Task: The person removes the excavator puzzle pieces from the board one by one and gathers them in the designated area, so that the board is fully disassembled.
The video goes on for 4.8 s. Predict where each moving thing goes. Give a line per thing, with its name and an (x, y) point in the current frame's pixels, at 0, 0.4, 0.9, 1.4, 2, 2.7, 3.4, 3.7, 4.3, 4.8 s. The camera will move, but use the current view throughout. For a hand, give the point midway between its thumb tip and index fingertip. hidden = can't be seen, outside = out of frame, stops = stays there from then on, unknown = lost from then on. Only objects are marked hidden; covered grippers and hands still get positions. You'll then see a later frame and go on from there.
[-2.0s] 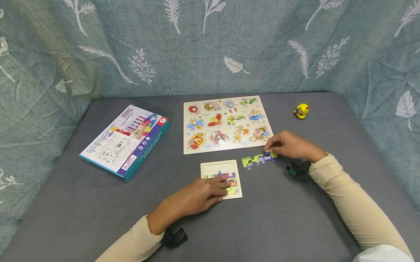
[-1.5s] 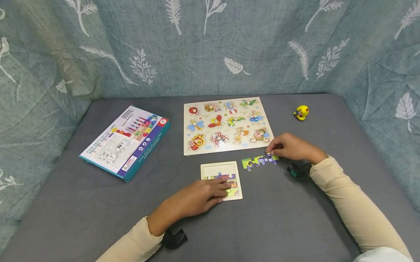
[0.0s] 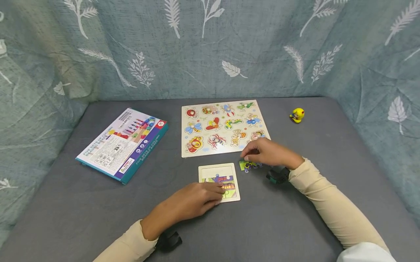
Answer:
right hand: (234, 158) (228, 162) (219, 166) (210, 171) (204, 171) (201, 173) stops

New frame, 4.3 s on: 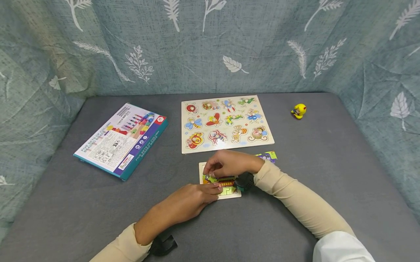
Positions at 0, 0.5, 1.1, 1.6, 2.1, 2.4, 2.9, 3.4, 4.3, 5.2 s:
orange and green puzzle piece: (209, 179) (209, 179) (209, 178) (213, 175) (222, 174) (229, 176) (241, 173) (245, 175) (251, 177) (251, 179)
right hand: (201, 174) (200, 174) (200, 172) (206, 168) (214, 167) (220, 169) (230, 167) (234, 168) (240, 170) (229, 169)

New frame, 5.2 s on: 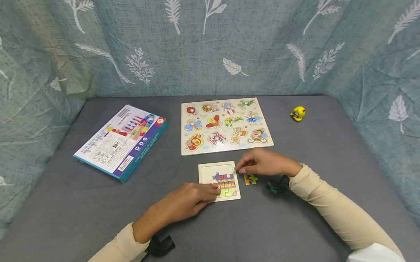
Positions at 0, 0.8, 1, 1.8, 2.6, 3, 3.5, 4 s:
right hand: (229, 170) (217, 171) (214, 172) (209, 172) stops

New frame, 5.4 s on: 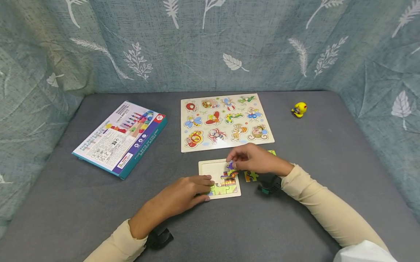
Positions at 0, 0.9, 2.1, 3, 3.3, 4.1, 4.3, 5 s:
purple and orange puzzle piece: (231, 170) (242, 164) (254, 169) (264, 174) stops
right hand: (221, 163) (231, 157) (243, 162) (252, 168) (251, 167) (246, 163) (241, 164) (225, 163)

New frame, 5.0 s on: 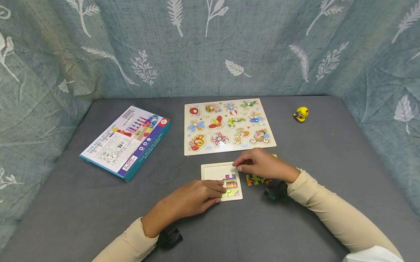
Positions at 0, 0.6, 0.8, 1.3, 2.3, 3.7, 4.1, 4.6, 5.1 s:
magenta and orange striped puzzle piece: (230, 181) (230, 181) (230, 181) (230, 181) (231, 181) (229, 182) (231, 180) (243, 175) (254, 173)
right hand: (227, 166) (220, 167) (219, 167) (217, 169) (218, 170) (219, 178) (222, 175) (232, 171) (242, 169)

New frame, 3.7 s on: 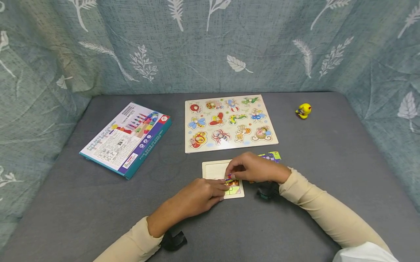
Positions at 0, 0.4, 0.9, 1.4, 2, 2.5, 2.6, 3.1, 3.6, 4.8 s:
magenta and orange striped puzzle piece: (230, 180) (232, 178) (245, 173) (255, 171) (267, 167) (274, 170) (275, 170) (277, 170) (280, 170) (281, 169)
right hand: (220, 176) (224, 173) (233, 169) (244, 167) (257, 163) (264, 165) (265, 166) (266, 167) (266, 167) (260, 157)

